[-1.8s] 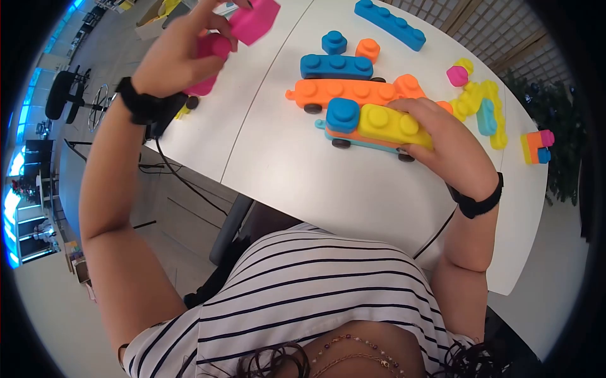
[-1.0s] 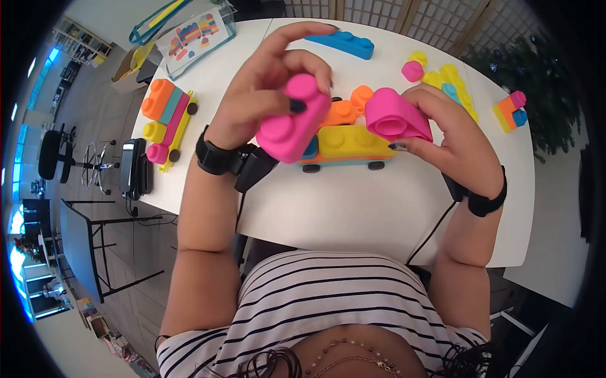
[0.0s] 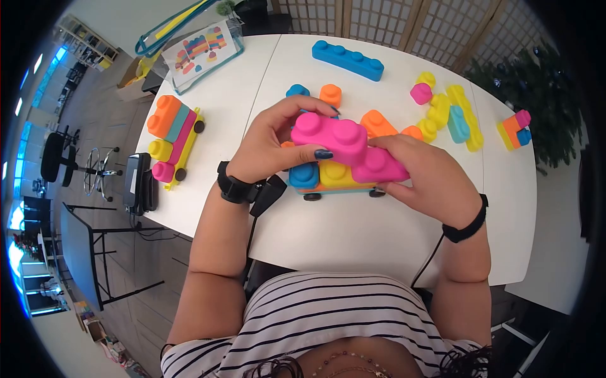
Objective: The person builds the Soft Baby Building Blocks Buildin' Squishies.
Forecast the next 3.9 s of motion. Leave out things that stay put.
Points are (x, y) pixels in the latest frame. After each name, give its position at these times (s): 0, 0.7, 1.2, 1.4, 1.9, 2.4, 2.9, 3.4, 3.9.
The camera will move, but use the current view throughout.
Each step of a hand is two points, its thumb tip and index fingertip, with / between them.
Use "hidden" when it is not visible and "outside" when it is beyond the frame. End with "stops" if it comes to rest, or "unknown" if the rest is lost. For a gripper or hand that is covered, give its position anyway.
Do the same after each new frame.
pink two-stud block: (329, 137) (333, 146) (332, 146) (334, 146) (331, 147) (333, 145) (337, 159) (333, 162) (338, 166)
pink two-stud block: (381, 165) (389, 159) (391, 160) (393, 160) (393, 166) (395, 159) (390, 172) (385, 173) (390, 177)
teal wagon with stacked blocks: (339, 181) (357, 174) (366, 176) (362, 174) (351, 179) (351, 175) (356, 175) (365, 172) (374, 175)
blue four-stud block: (347, 60) (347, 60) (347, 60) (347, 60) (347, 60) (384, 93) (374, 144) (363, 145) (367, 155)
left hand: (323, 156)/(329, 110) (330, 166)/(338, 128) (329, 175)/(337, 125) (311, 162)/(328, 101) (327, 166)/(342, 131) (333, 158)/(347, 128) (330, 167)/(340, 128) (334, 175)/(345, 103) (321, 159)/(320, 130)
right hand: (382, 180)/(378, 148) (395, 178)/(403, 149) (394, 182)/(393, 121) (424, 128)/(422, 85) (372, 68)/(371, 42) (443, 135)/(435, 98) (434, 177)/(423, 138) (421, 176)/(409, 134) (423, 143)/(413, 124)

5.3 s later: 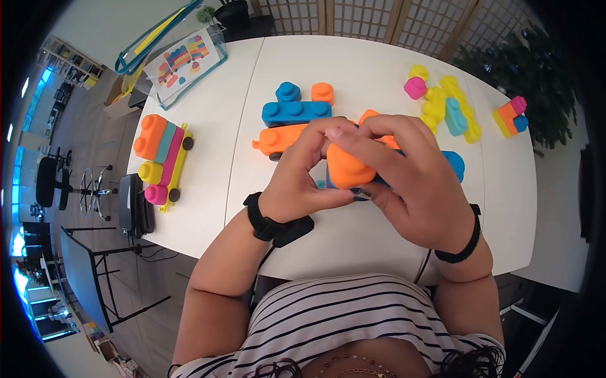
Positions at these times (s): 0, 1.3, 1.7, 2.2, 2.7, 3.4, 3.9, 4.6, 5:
pink two-stud block: hidden (344, 189) (343, 194) (343, 194) (243, 169) (189, 150) (190, 145) (195, 94) (199, 92)
pink two-stud block: hidden (381, 191) (380, 192) (379, 192) (298, 176) (237, 159) (236, 153) (236, 82) (244, 80)
teal wagon with stacked blocks: (331, 184) (367, 196) (365, 198) (365, 198) (280, 180) (234, 167) (233, 161) (230, 103) (239, 101)
blue four-stud block: (402, 164) (377, 169) (373, 168) (374, 168) (268, 146) (205, 135) (205, 129) (209, 71) (214, 69)
small orange block: (348, 165) (338, 160) (334, 162) (335, 163) (205, 135) (159, 122) (160, 116) (166, 72) (168, 71)
yellow wagon with stacked blocks: (163, 157) (213, 188) (266, 198) (278, 194) (206, 194) (169, 174) (170, 169) (175, 135) (171, 142)
orange wheeled base: (289, 138) (289, 138) (289, 138) (289, 138) (289, 138) (254, 131) (307, 136) (379, 182) (366, 195)
left hand: (350, 196)/(352, 126) (208, 189)/(185, 156) (260, 211)/(250, 170) (274, 205)/(265, 166) (205, 191)/(183, 161) (166, 170)/(149, 146) (165, 163)/(150, 147) (174, 121)/(152, 120) (327, 136)/(319, 97)
right hand: (365, 183)/(337, 134) (405, 200)/(389, 149) (401, 194)/(387, 150) (407, 194)/(392, 150) (396, 198)/(379, 158) (305, 155)/(280, 137) (337, 164)/(321, 160) (392, 199)/(391, 180) (389, 198)/(373, 177)

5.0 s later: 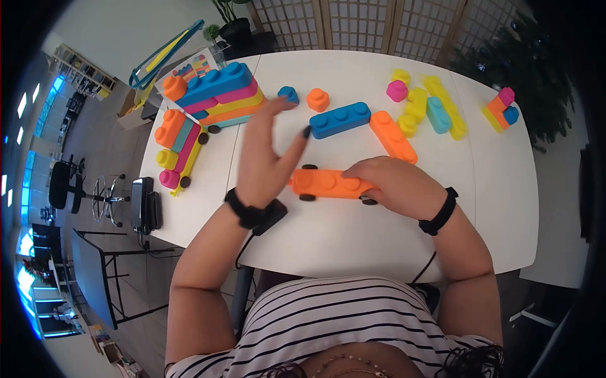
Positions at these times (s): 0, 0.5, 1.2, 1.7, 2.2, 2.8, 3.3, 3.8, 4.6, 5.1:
orange wheeled base: (336, 184) (351, 173) (346, 167) (344, 166) (349, 166) (349, 167) (345, 165) stops
blue three-stud block: (340, 120) (337, 117) (337, 151) (339, 153) (339, 153) (340, 153) (336, 149) stops
small yellow block: (407, 125) (407, 125) (407, 125) (407, 125) (407, 125) (407, 122) (385, 157) stops
left hand: (301, 136)/(291, 103) (320, 136)/(316, 112) (315, 166)/(326, 133) (319, 169)/(328, 135) (317, 171)/(327, 137) (320, 169)/(328, 134) (312, 163)/(322, 132) stops
right hand: (368, 192)/(351, 172) (385, 182)/(366, 168) (373, 177)/(363, 136) (368, 176)/(352, 123) (397, 130)/(389, 97) (418, 125)/(415, 111) (398, 158)/(391, 142) (395, 157)/(389, 144) (391, 158)/(387, 145) (399, 168)/(386, 127)

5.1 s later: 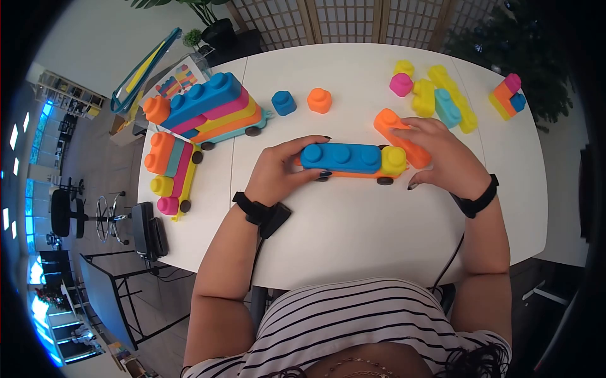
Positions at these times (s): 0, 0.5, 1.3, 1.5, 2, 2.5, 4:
orange wheeled base: (353, 175) (355, 173) (346, 175) (346, 184) (343, 190) (338, 168) (336, 163)
blue three-stud block: (341, 157) (343, 156) (342, 170) (341, 177) (338, 183) (333, 163) (329, 157)
small yellow block: (394, 160) (394, 161) (386, 164) (389, 173) (387, 184) (378, 158) (366, 157)
orange three-stud block: (402, 137) (345, 129) (314, 166) (329, 162) (324, 169) (319, 147) (315, 140)
small orange block: (319, 100) (319, 100) (319, 100) (319, 100) (331, 104) (388, 138) (377, 138)
left hand: (320, 172)/(325, 137) (324, 172)/(321, 127) (320, 175)/(319, 137) (313, 178)/(316, 144) (311, 180)/(315, 147) (305, 164)/(305, 135) (303, 162)/(301, 130)
right hand: (413, 175)/(397, 131) (403, 147)/(370, 117) (372, 164)/(329, 150) (374, 106)/(334, 89) (341, 109)/(328, 90) (404, 144)/(385, 109) (378, 149)/(379, 124)

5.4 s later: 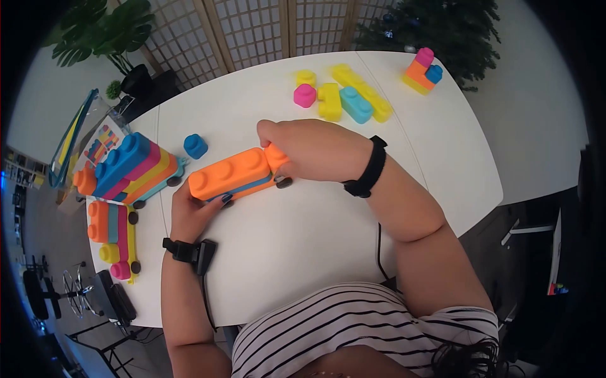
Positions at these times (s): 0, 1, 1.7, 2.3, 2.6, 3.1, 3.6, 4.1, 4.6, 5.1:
orange wheeled base: (251, 190) (246, 194) (248, 191) (257, 190) (259, 200) (249, 210) stops
blue three-stud block: (241, 187) (237, 190) (239, 189) (247, 188) (249, 197) (238, 210) stops
small yellow block: hidden (276, 173) (276, 174) (287, 174) (290, 185) (280, 193) stops
orange three-stud block: (230, 174) (218, 180) (217, 180) (230, 177) (229, 186) (217, 207) stops
small orange block: (276, 158) (272, 155) (273, 155) (284, 155) (291, 173) (272, 176) stops
yellow two-stud block: (329, 101) (329, 101) (329, 101) (329, 102) (263, 131) (188, 193) (222, 179) (232, 183) (228, 183) (227, 186)
small yellow block: (305, 78) (305, 78) (305, 78) (305, 78) (305, 78) (305, 78) (307, 83) (272, 170) (266, 173) (265, 175)
left hand: (222, 195)/(214, 172) (227, 197)/(216, 172) (226, 196)/(215, 171) (230, 199)/(221, 175) (235, 207)/(220, 167) (196, 207)/(164, 180) (227, 195)/(204, 165) (232, 203)/(214, 171) (232, 197)/(218, 178) (232, 201)/(213, 164)
right hand: (284, 168)/(275, 143) (280, 168)/(268, 143) (282, 167)/(269, 144) (334, 118)/(321, 82) (277, 159)/(245, 99) (257, 119)/(235, 98) (314, 85)/(299, 77) (295, 166)/(266, 168) (284, 173)/(257, 168) (278, 166)/(242, 165)

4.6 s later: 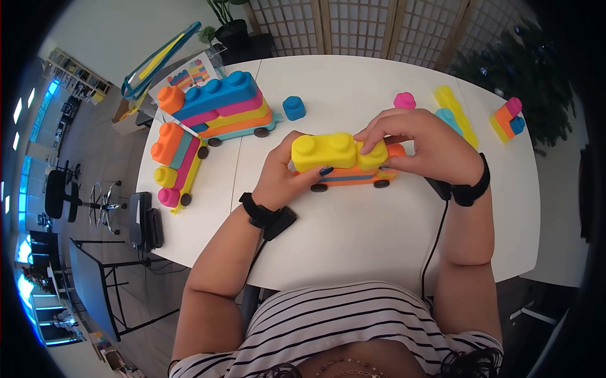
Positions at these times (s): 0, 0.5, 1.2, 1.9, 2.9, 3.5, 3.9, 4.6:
orange wheeled base: (350, 182) (350, 182) (351, 182) (347, 185) (313, 181) (340, 186) stops
blue three-stud block: (345, 179) (345, 179) (344, 178) (340, 180) (304, 176) (335, 181) stops
small yellow block: (384, 176) (384, 176) (384, 178) (381, 182) (346, 182) hidden hidden hidden
orange three-stud block: (345, 172) (345, 172) (339, 172) (337, 174) (303, 172) (336, 178) (337, 177) hidden
small orange block: (396, 153) (396, 153) (397, 156) (393, 164) (350, 164) (378, 179) (380, 178) (384, 175)
yellow two-stud block: (324, 152) (324, 154) (318, 153) (316, 154) (280, 151) (313, 156) (315, 156) hidden
small yellow block: (372, 155) (372, 155) (367, 156) (361, 157) (326, 156) (361, 160) (362, 159) hidden
small blue block: (294, 108) (294, 108) (294, 108) (294, 108) (373, 151) (391, 163) (391, 160) (388, 171)
yellow four-stud block: (457, 114) (457, 114) (457, 114) (457, 114) (457, 114) (457, 114) (454, 113) (354, 148)
left hand: (325, 166)/(318, 143) (326, 169)/(319, 129) (309, 159)/(310, 143) (304, 160)/(308, 144) (262, 145)/(264, 123) (320, 174)/(316, 140) (321, 175)/(320, 141) (323, 168)/(315, 141)
right hand: (387, 161)/(368, 147) (385, 153)/(356, 139) (381, 156)/(350, 140) (428, 118)/(428, 100) (388, 161)/(380, 134) (436, 120)/(425, 78) (467, 143)/(463, 109) (419, 167)/(376, 129)

